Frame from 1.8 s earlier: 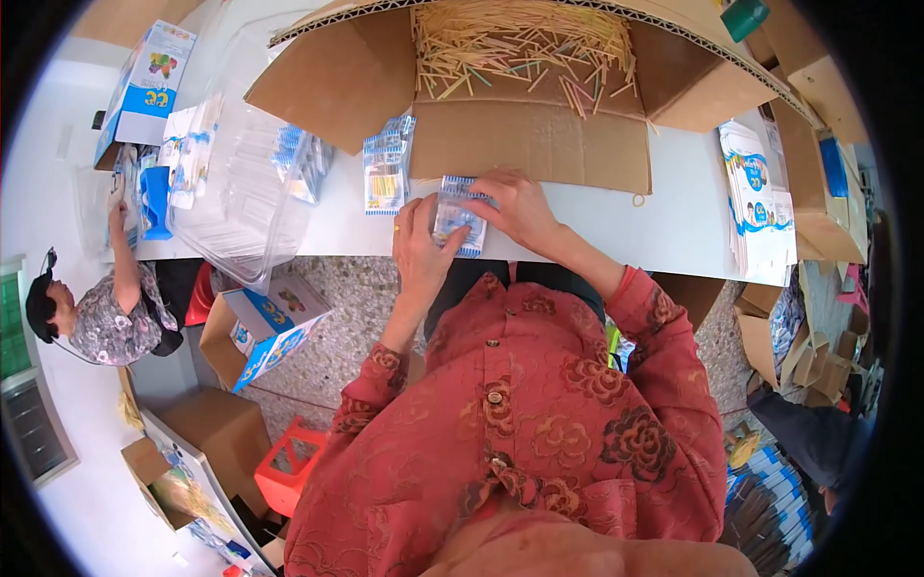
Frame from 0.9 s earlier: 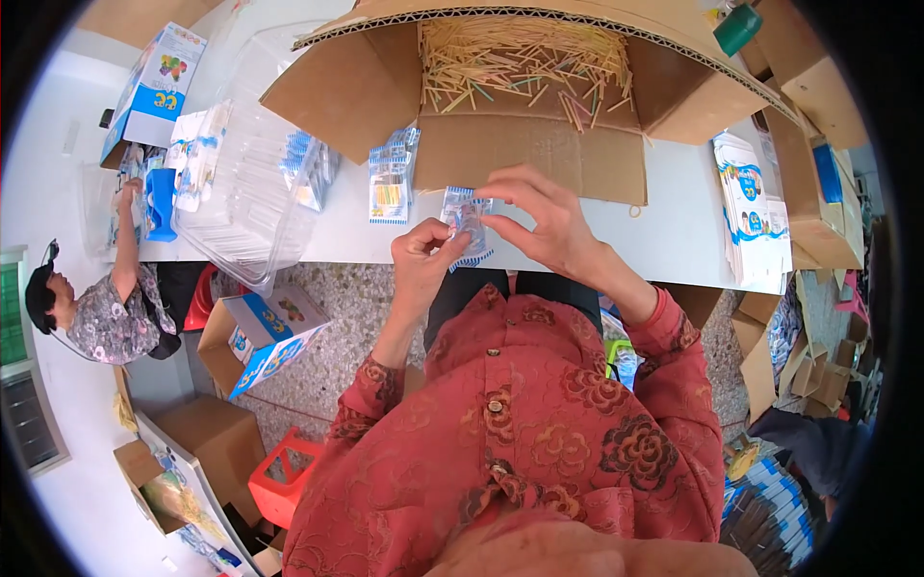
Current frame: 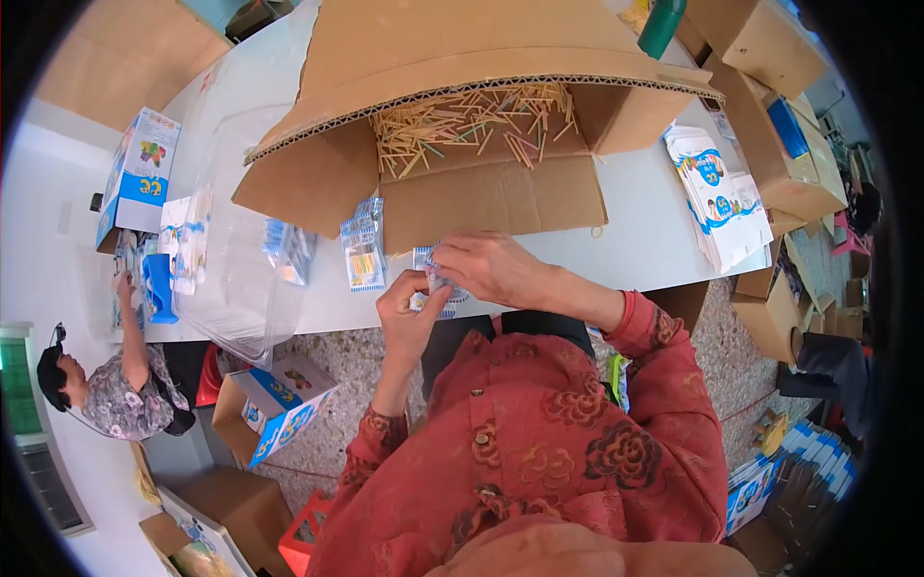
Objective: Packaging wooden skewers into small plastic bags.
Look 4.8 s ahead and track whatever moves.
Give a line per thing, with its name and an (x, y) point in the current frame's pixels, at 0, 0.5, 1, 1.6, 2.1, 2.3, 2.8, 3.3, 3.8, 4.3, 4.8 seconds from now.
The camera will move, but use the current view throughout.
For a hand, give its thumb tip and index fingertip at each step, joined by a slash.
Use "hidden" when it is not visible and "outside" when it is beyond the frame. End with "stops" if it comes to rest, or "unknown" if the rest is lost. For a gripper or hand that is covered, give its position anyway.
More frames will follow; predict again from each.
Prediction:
small clear bag with blue striped edges: (436, 277) (436, 265) (442, 272) (444, 273) (424, 257) (433, 251) (444, 254) (442, 262) (441, 258) (447, 241) (427, 232)
bunch of wooden skewers: hidden hidden hidden hidden (484, 132) (486, 128) (458, 199) (451, 219) (446, 222) (448, 245) (432, 243)
left hand: (444, 289)/(435, 287) (440, 285)/(436, 284) (443, 292)/(438, 293) (444, 288)/(440, 289) (427, 274)/(421, 274) (432, 272)/(425, 270) (445, 274)/(437, 272) (448, 270)/(437, 270) (449, 260)/(444, 248) (440, 250)/(443, 239) (406, 241)/(426, 237)
right hand: (444, 277)/(449, 267) (469, 126)/(460, 120) (483, 137)/(473, 130) (484, 127)/(475, 117) (477, 138)/(472, 129) (478, 140)/(475, 133) (444, 225)/(442, 216) (450, 245)/(445, 236) (445, 242)/(439, 232) (435, 217)/(416, 200) (442, 221)/(448, 214)

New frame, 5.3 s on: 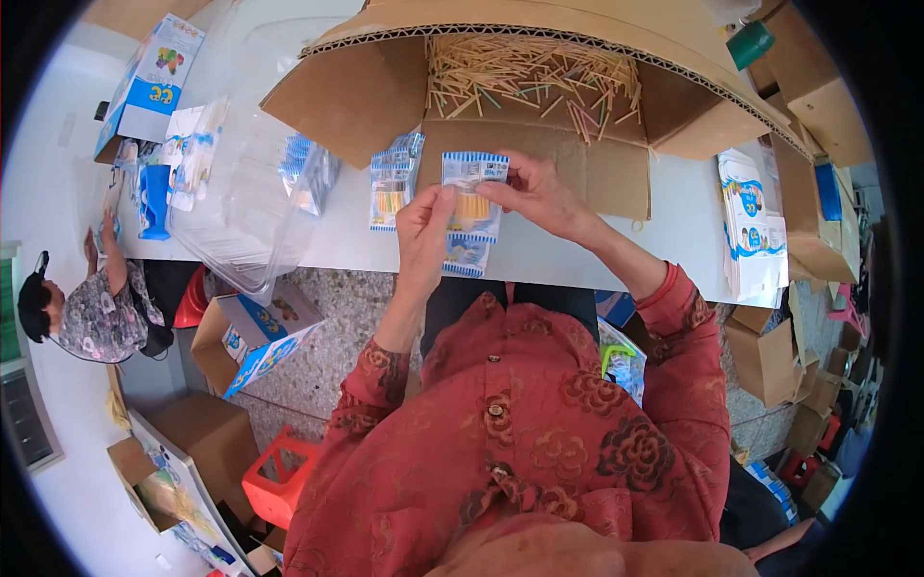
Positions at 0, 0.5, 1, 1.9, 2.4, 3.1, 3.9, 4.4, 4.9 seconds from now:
small clear bag with blue striped edges: (472, 195) (451, 200) (458, 199) (479, 215) (478, 223) stops
bunch of wooden skewers: (471, 206) (453, 212) (458, 209) hidden hidden hidden (479, 236) stops
few wooden skewers, tan and pink: hidden hidden hidden (529, 181) (512, 198) (510, 198) (478, 204) stops
left hand: (447, 191)/(463, 190) (457, 217)/(452, 203) (463, 217)/(460, 201) (476, 230)/(463, 228) (473, 232)/(464, 227) (485, 242)/(476, 228) (483, 242)/(477, 226) (481, 241)/(475, 222) (486, 242)/(480, 230)
right hand: (480, 188)/(475, 181) (559, 114)/(553, 108) (558, 108)/(571, 102) (540, 191)/(533, 177) (520, 211)/(512, 204) (515, 204)/(513, 197) (512, 200)/(489, 177) (520, 192)/(511, 173) (513, 203)/(501, 186)

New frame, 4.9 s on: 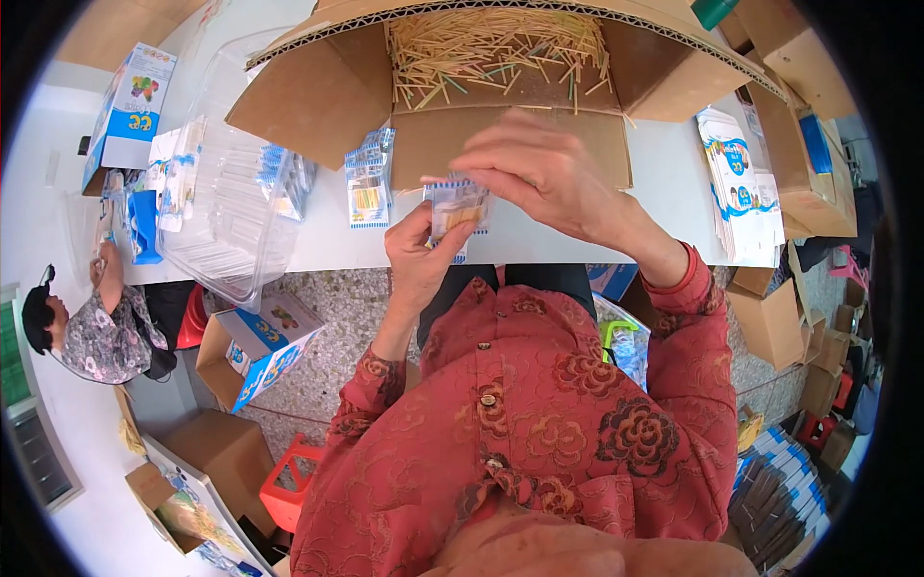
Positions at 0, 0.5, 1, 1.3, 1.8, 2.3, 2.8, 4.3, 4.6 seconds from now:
small clear bag with blue striped edges: (458, 208) (458, 206) (445, 196) (438, 211) (429, 219) (372, 203) (363, 194) stops
bunch of wooden skewers: (462, 216) (460, 215) (449, 210) (439, 229) (429, 230) (376, 210) (362, 205) stops
few wooden skewers, tan and pink: (445, 180) (465, 175) (451, 180) (443, 183) (432, 187) (477, 129) (517, 149) hidden hidden
left hand: (465, 224)/(457, 212) (466, 222)/(459, 206) (458, 218)/(451, 197) (458, 231)/(454, 211) (435, 237)/(430, 214) (384, 216)/(375, 195) (362, 206)/(338, 184) (434, 218)/(426, 217) (450, 227)/(443, 232)
right hand: (481, 179)/(466, 163) (476, 166)/(462, 153) (466, 194)/(436, 137) (464, 223)/(422, 176) (456, 180)/(446, 175) (503, 117)/(494, 111) (538, 140)/(535, 135) (453, 204)/(459, 196) (461, 206)/(464, 193)

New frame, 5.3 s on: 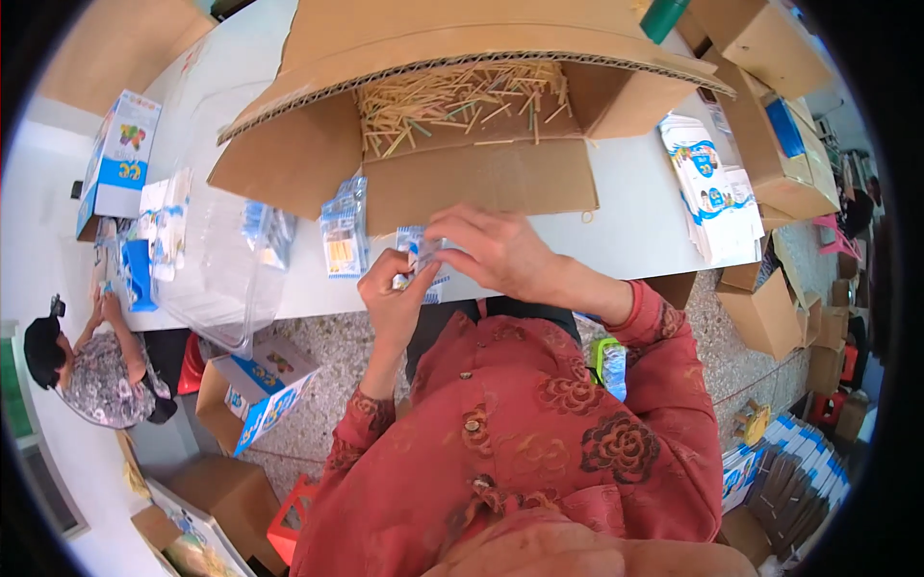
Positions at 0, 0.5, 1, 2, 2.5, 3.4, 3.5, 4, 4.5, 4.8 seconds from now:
small clear bag with blue striped edges: (424, 260) (420, 247) (447, 254) (432, 250) (431, 254) (427, 258) (422, 261) (436, 229) (443, 215) (446, 214)
bunch of tan and colored skewers: hidden hidden hidden hidden hidden hidden hidden (503, 100) (477, 141) (472, 154)
left hand: (433, 265)/(413, 275) (437, 264)/(419, 273) (455, 264)/(441, 267) (430, 265)/(425, 266) (430, 270)/(429, 271) (430, 276)/(429, 266) (434, 273)/(432, 261) (430, 243)/(421, 245) (441, 228)/(431, 229) (443, 226)/(431, 226)
right hand: (446, 254)/(437, 236) (450, 245)/(448, 228) (465, 255)/(461, 246) (428, 111)/(424, 96) (432, 101)/(424, 91) (455, 99)/(464, 86) (474, 93)/(481, 76) (486, 109)/(482, 100) (458, 160)/(452, 156) (453, 173)/(452, 170)

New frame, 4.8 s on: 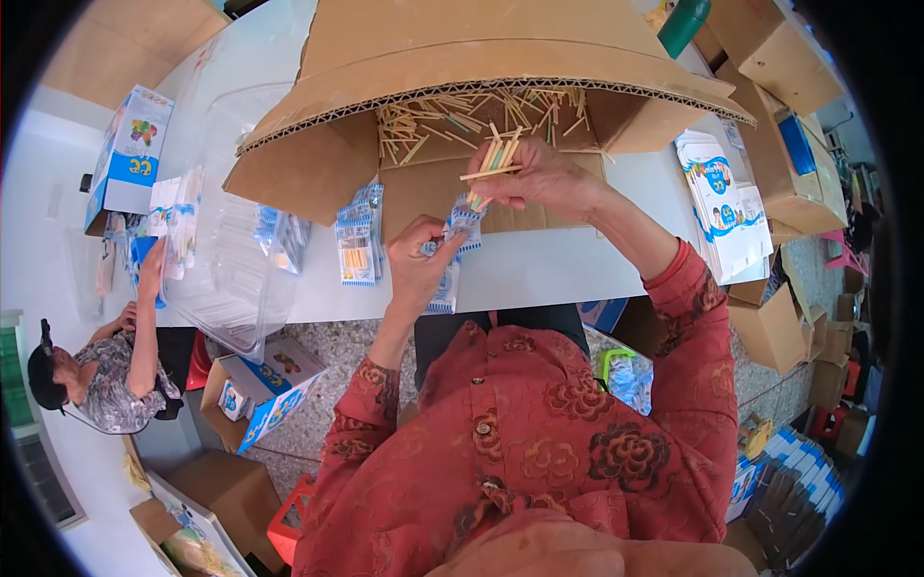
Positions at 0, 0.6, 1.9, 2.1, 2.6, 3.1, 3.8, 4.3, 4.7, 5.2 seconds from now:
small clear bag with blue striped edges: (462, 226) (465, 222) (447, 177) (446, 176) (443, 177) (435, 187) (457, 204) (415, 210) (414, 240) (345, 265)
bunch of tan and colored skewers: (492, 169) (483, 164) (457, 179) (457, 180) (455, 182) (449, 190) (461, 205) (433, 208) (398, 238) (366, 267)
single pink skewer: hidden hidden hidden hidden hidden hidden (470, 156) (489, 179) hidden hidden
left hand: (459, 238)/(447, 238) (464, 227)/(454, 225) (447, 178)/(456, 171) (448, 177)/(457, 171) (443, 176)/(454, 168) (430, 182)/(446, 177) (444, 195)/(454, 198) (411, 195)/(427, 197) (441, 235)/(436, 220) (361, 267)/(347, 252)
right hand: (473, 188)/(472, 185) (464, 192)/(461, 178) (447, 120)/(430, 106) (452, 118)/(433, 117) (452, 146)/(437, 131) (494, 182)/(483, 151) (474, 158)/(462, 150) (498, 145)/(489, 140) (464, 222)/(463, 218) (521, 248)/(516, 236)

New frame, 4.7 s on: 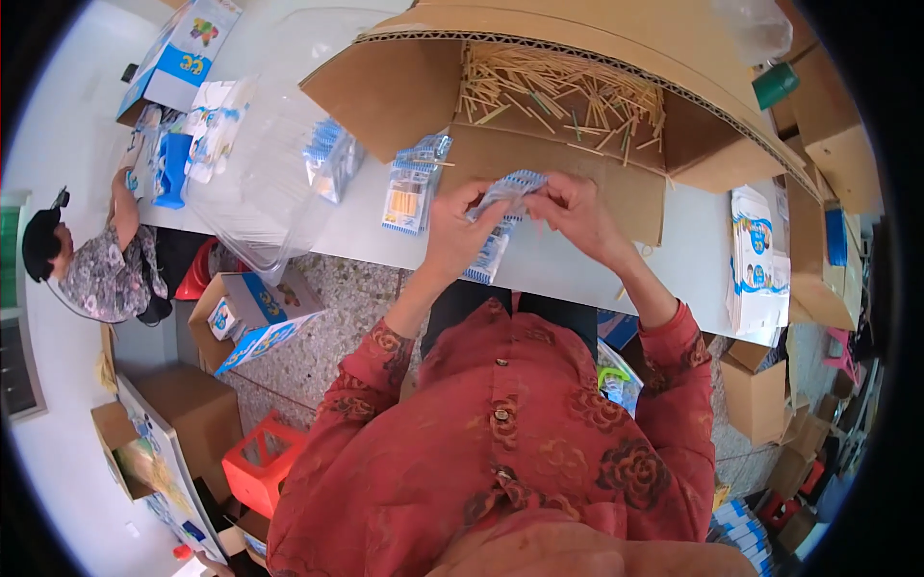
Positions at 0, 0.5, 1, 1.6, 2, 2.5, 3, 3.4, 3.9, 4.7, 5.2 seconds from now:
small clear bag with blue striped edges: (505, 198) (407, 206) (416, 205) (430, 203) stops
bunch of tan and colored skewers: (453, 197) (407, 217) hidden hidden hidden hidden hidden hidden hidden (402, 217) (402, 217)
single wooden skewer: (433, 162) (433, 162) (447, 166) (497, 116) hidden hidden hidden hidden hidden hidden hidden
pair of wooden skewers: hidden (469, 202) (469, 202) (469, 202) (469, 202) (469, 202) (468, 202) (460, 206) (496, 127) hidden hidden
left hand: (502, 205)/(499, 190) (403, 216)/(392, 197) (435, 172)/(438, 160) (487, 129)/(484, 124) (439, 215)/(434, 207) (448, 212)/(445, 207) (451, 217)/(450, 203) (433, 217)/(431, 209) (461, 163)/(456, 149) (474, 242)/(463, 204) (478, 243)/(462, 207)
right hand: (527, 200)/(526, 196) (569, 242)/(568, 230) (626, 289)/(617, 273) (639, 284)/(638, 281) (625, 193)/(629, 189) (515, 222)/(505, 200) (513, 233)/(505, 216) (495, 238)/(499, 213) (496, 240)/(497, 214) (498, 228)/(500, 210) (498, 225)/(501, 215)

